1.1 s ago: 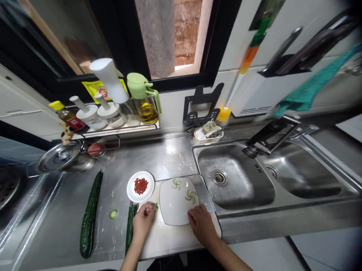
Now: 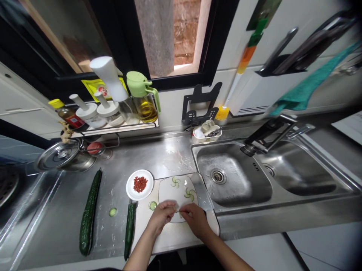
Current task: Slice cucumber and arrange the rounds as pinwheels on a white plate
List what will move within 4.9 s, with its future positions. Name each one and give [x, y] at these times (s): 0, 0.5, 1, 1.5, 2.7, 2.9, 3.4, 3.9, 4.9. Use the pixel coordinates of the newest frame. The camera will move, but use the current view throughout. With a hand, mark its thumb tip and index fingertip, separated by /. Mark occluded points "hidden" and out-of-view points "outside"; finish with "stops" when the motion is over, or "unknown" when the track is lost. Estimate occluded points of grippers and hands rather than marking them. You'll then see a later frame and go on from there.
thin cucumber slice: hidden hidden hidden hidden [153, 205] [153, 205] [154, 205] [175, 209] [178, 211]
left hand: [177, 207]/[176, 204] [176, 209]/[179, 212] [176, 208]/[178, 210] [177, 215]/[182, 214] [152, 207]/[150, 205] [151, 207]/[150, 207] [154, 206]/[152, 209] [175, 208]/[172, 211] [176, 214]/[175, 214]
right hand: [183, 211]/[180, 212] [185, 214]/[184, 217] [184, 214]/[183, 216] [185, 223]/[179, 219] [186, 223]/[181, 219] [187, 223]/[181, 219] [186, 219]/[181, 217] [178, 208]/[176, 209] [185, 209]/[182, 210]

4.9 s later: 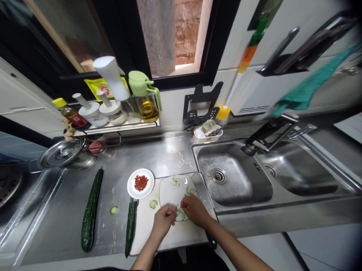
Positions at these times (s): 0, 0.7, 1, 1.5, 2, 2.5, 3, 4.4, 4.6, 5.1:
thin cucumber slice: hidden hidden hidden hidden [154, 203] [154, 203] [169, 206] [165, 198] stops
left hand: [176, 213]/[176, 213] [175, 214]/[179, 216] [176, 214]/[179, 216] [175, 213]/[178, 215] [151, 206]/[151, 204] [152, 205]/[152, 205] [168, 207]/[165, 208] [161, 199]/[162, 198] stops
right hand: [185, 207]/[183, 209] [184, 207]/[182, 209] [183, 207]/[182, 210] [184, 208]/[183, 210] [186, 209]/[184, 211] [186, 211]/[184, 212] [174, 206]/[170, 201] [172, 194]/[169, 197] stops

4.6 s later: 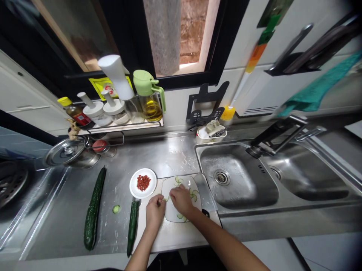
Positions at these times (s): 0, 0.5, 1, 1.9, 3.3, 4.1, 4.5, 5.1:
thin cucumber slice: hidden hidden hidden [155, 204] [169, 201] [169, 198] stops
left hand: [163, 200]/[163, 197] [163, 200]/[163, 197] [163, 200]/[163, 196] [152, 206]/[152, 205] [168, 202]/[167, 198] [164, 195]/[167, 197] stops
right hand: [173, 195]/[171, 197] [172, 196]/[171, 198] [172, 195]/[171, 198] [176, 207]/[174, 207] [175, 207]/[172, 208] [173, 200]/[170, 203] stops

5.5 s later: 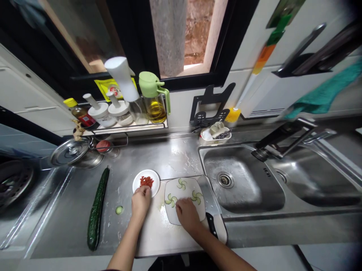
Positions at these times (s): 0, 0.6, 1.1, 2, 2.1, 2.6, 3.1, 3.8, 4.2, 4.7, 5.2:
red goji berry: hidden hidden [145, 186] [171, 200] stops
red goji berry: hidden hidden hidden hidden hidden hidden hidden hidden hidden [150, 188] [182, 185]
left hand: [149, 190]/[152, 189] [148, 183]/[150, 184] [148, 184]/[148, 188] [169, 200]/[171, 206] [169, 200]/[171, 207] [168, 201]/[171, 201] [169, 201]/[171, 201] [146, 188]/[148, 184] [147, 187]/[149, 184] [154, 187]/[155, 188] [180, 185]/[182, 185]
right hand: [178, 205]/[176, 208] [180, 210]/[177, 213] [179, 210]/[177, 214] [179, 206]/[175, 205] [178, 205]/[173, 203] [177, 204]/[171, 201] [177, 203]/[172, 201] [180, 205]/[176, 204] [181, 206]/[176, 206] [183, 203]/[179, 203] [188, 193]/[184, 188]

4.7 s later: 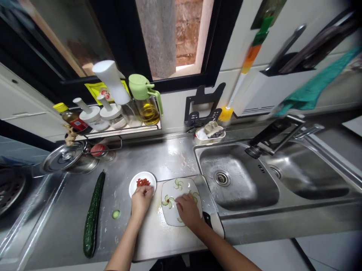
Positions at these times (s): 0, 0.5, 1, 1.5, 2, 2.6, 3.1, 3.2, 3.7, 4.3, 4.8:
red goji berry: [147, 190] [178, 186] stops
red goji berry: hidden hidden hidden hidden hidden hidden [141, 189] [145, 190] [190, 197] stops
left hand: [151, 188]/[152, 190] [176, 185]/[178, 185] [176, 185]/[179, 185] [176, 185]/[180, 186] [174, 185]/[177, 184] [142, 186]/[142, 184] [143, 187]/[145, 187] [148, 188]/[149, 188] [188, 197]/[190, 199] [191, 198]/[193, 201] [191, 198]/[193, 201]
right hand: [179, 203]/[176, 203] [185, 193]/[181, 188] [184, 191]/[180, 186] [183, 191]/[179, 186] [184, 190]/[180, 185] [182, 198]/[178, 193] [187, 200]/[182, 195] [193, 200]/[188, 195] [201, 202]/[197, 196] [199, 200]/[193, 197] [197, 199]/[193, 196]

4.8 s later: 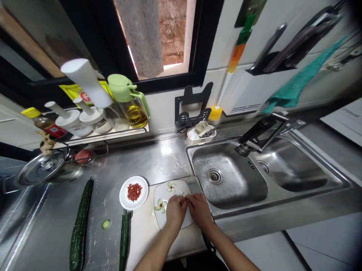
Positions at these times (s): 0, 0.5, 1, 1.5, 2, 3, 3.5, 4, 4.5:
red goji berry: hidden hidden hidden [125, 197] [124, 199] [176, 221] [177, 222] [176, 221] [173, 221]
left hand: [184, 200]/[186, 203] [175, 201]/[178, 201] [131, 197]/[132, 195] [127, 194]/[127, 192] [126, 195]/[127, 195] [174, 219]/[176, 225] [173, 220]/[176, 223] [172, 220]/[175, 223] [154, 216]/[152, 212]
right hand: [190, 201]/[186, 198] [191, 199]/[186, 197] [183, 205]/[178, 203] [183, 206]/[178, 205] [183, 206]/[178, 205] [184, 223]/[178, 220] [183, 223]/[177, 220] [184, 222]/[178, 218] [198, 209]/[194, 202]

